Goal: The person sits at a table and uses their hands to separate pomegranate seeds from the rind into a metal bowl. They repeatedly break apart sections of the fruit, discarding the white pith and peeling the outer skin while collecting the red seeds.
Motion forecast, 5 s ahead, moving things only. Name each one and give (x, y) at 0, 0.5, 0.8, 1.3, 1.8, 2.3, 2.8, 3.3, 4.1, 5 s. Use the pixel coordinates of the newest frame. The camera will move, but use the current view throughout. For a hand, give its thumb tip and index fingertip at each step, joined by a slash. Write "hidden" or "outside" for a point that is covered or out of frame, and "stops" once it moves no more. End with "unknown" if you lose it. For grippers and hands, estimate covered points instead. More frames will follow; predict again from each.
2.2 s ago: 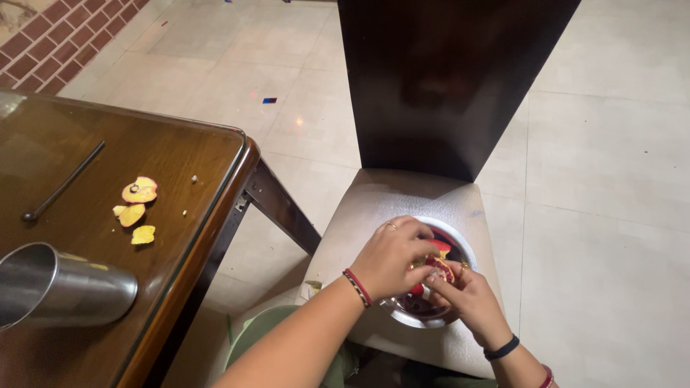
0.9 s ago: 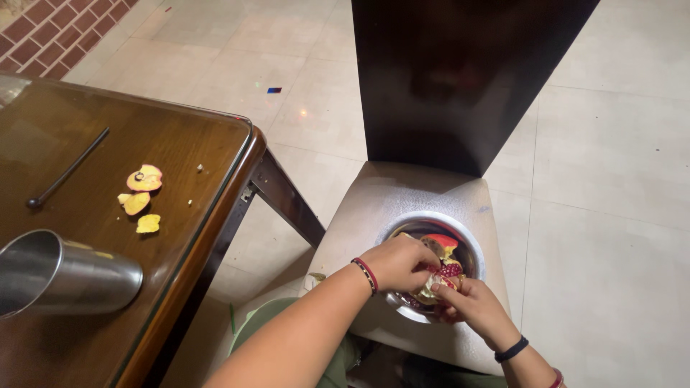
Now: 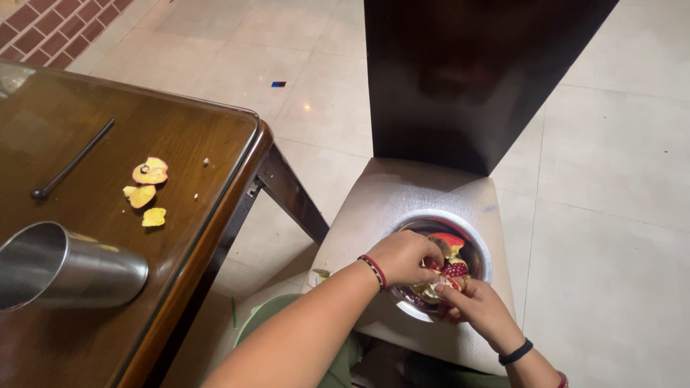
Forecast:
pomegranate section with red seeds and yellow pith: (442, 280) (439, 280) (438, 280) (442, 275) (460, 273) (466, 277) (468, 275) (475, 272) (467, 274) (464, 275)
left hand: (434, 278)/(438, 263) (432, 262)/(437, 255) (428, 258)/(434, 255) (429, 246)/(426, 248) (429, 263)/(436, 256) (441, 265)/(440, 260) (447, 284)/(442, 272) (448, 265)/(450, 263) (436, 262)/(443, 264) (430, 254)/(440, 258)
right hand: (441, 287)/(441, 302) (443, 285)/(442, 303) (443, 286)/(441, 305) (470, 268)/(450, 283) (497, 259)/(464, 261) (470, 269)/(460, 263) (453, 274)/(448, 268) (460, 269)/(455, 265) (456, 273)/(455, 266) (454, 272)/(456, 263)

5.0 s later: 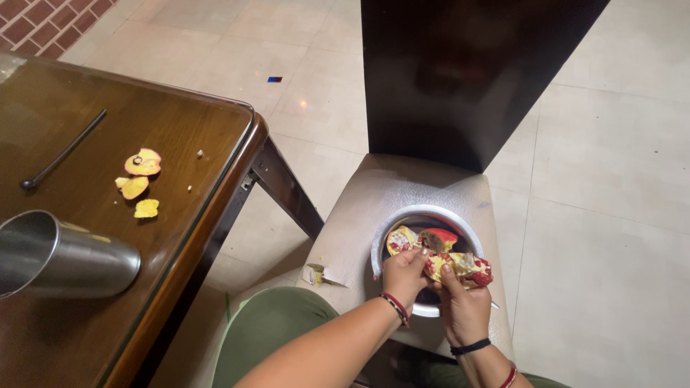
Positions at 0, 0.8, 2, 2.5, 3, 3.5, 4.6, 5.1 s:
pomegranate section with red seeds and yellow pith: (457, 269) (467, 264) (471, 265) (468, 267) (460, 268) (460, 267) (456, 256) (450, 255)
left hand: (424, 250)/(434, 253) (435, 264)/(444, 249) (442, 265)/(444, 253) (438, 266)/(439, 253) (434, 266)/(438, 256) (435, 272)/(436, 254) (430, 255)/(429, 250) (419, 241)/(424, 241)
right hand: (447, 267)/(450, 258) (457, 262)/(462, 255) (458, 264)/(464, 256) (451, 268)/(459, 260) (445, 271)/(453, 260) (446, 270)/(454, 258) (462, 260)/(463, 254) (449, 261)/(458, 255)

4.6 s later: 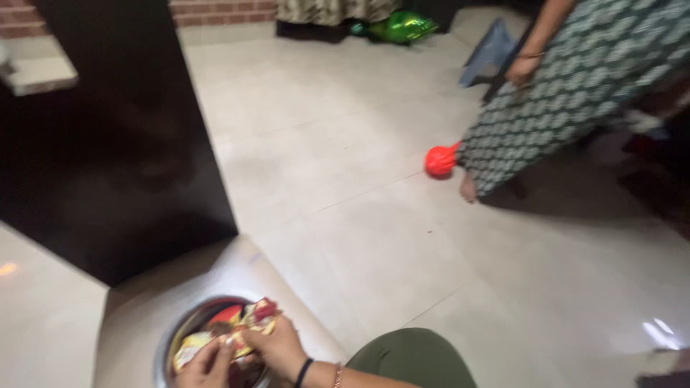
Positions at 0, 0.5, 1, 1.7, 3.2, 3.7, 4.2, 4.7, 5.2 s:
pomegranate section with red seeds and yellow pith: (248, 324) (239, 330) (222, 329) (226, 322) (231, 360) (236, 358) (231, 360) (235, 339) (231, 340)
left hand: (229, 341)/(228, 336) (211, 338)/(217, 333) (201, 333)/(213, 329) (179, 352)/(188, 352) (212, 371)/(209, 355) (204, 361)/(216, 350) (214, 363)/(212, 354) outside outside
right hand: (246, 329)/(246, 322) (229, 344)/(236, 331) (214, 348)/(221, 328) (217, 325)/(218, 315) (219, 367)/(212, 340) (222, 362)/(219, 337) (227, 359)/(217, 335) (236, 335)/(224, 311) (239, 337)/(223, 306)

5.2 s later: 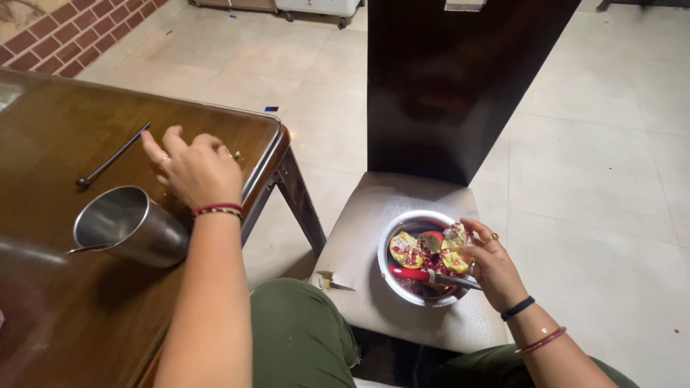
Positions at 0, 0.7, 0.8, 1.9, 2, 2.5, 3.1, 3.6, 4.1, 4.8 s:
pomegranate section with red seeds and yellow pith: (456, 248) (457, 245) (459, 246) (460, 250) (457, 250) (457, 250) (458, 251) (457, 251) (450, 252) (438, 251)
ragged yellow pith chunk: (235, 155) (225, 168) stops
left hand: (224, 151)/(222, 151) (442, 258)/(436, 245) (439, 258)/(434, 251) (438, 259)/(432, 256) (436, 261)/(430, 257) (433, 258)/(425, 254) (431, 253)/(429, 249) (439, 261)/(429, 255) (430, 258)/(427, 251) (440, 246)/(422, 235)
right hand: (466, 249)/(462, 222) (455, 254)/(474, 228) (455, 254)/(475, 228) (454, 258)/(476, 235) (453, 259)/(474, 235) (455, 260)/(476, 234) (456, 259)/(476, 235) (453, 261)/(475, 237) (446, 262)/(467, 241) (443, 264)/(458, 243)

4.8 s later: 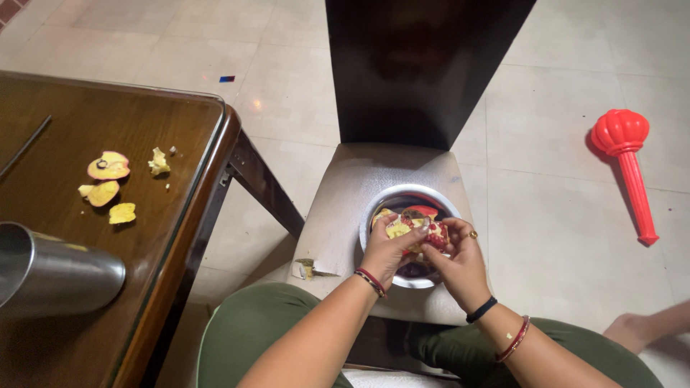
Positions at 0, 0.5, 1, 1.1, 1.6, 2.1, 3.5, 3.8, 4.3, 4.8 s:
pomegranate section with red seeds and yellow pith: (420, 233) (428, 236) (429, 238) (430, 237) (431, 239) (429, 236) (420, 278) stops
left hand: (422, 228)/(402, 214) (423, 230)/(422, 225) (411, 224)/(411, 222) (416, 228)/(413, 223) (412, 229)/(411, 224) (407, 222)/(408, 222) (412, 224)/(408, 226) (414, 227)/(412, 228) (412, 226)/(410, 228) (414, 231)/(413, 229)
right hand: (426, 246)/(441, 221) (426, 246)/(438, 227) (429, 249)/(440, 235) (429, 249)/(440, 235) (429, 251)/(441, 238) (433, 251)/(447, 237) (417, 255)/(416, 243) (420, 248)/(420, 244) stops

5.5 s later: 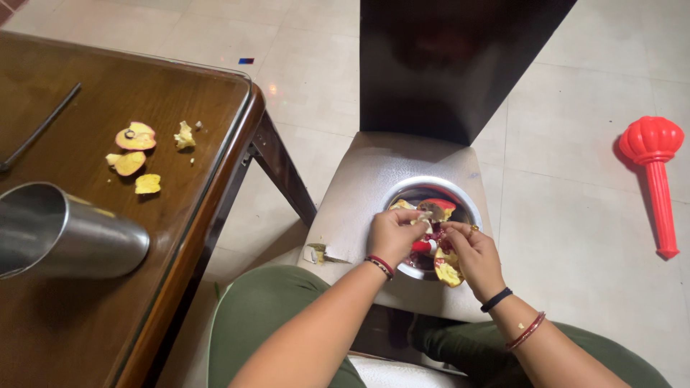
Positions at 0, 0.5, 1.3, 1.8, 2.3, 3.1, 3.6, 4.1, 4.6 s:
pomegranate section with red seeds and yellow pith: (448, 266) (446, 266) (442, 269) (440, 272) (446, 270) (427, 233) (431, 229) (425, 235) (419, 241)
whitish membrane scrap: (425, 218) (212, 104) (120, 150) stops
left hand: (426, 224)/(424, 216) (212, 97)/(196, 100) (532, 347)/(545, 343) (536, 354)/(538, 346) (154, 92)/(147, 96) (408, 197)/(422, 220) (423, 204)/(431, 215) (421, 200)/(437, 210) (421, 207)/(436, 227)
right hand: (452, 232)/(442, 229) (447, 235)/(436, 236) (448, 243)/(443, 247) (447, 247)/(440, 250) (451, 233)/(437, 239) (431, 238)/(434, 210) (429, 231)/(432, 213) (430, 233)/(430, 216) (431, 233)/(426, 226)

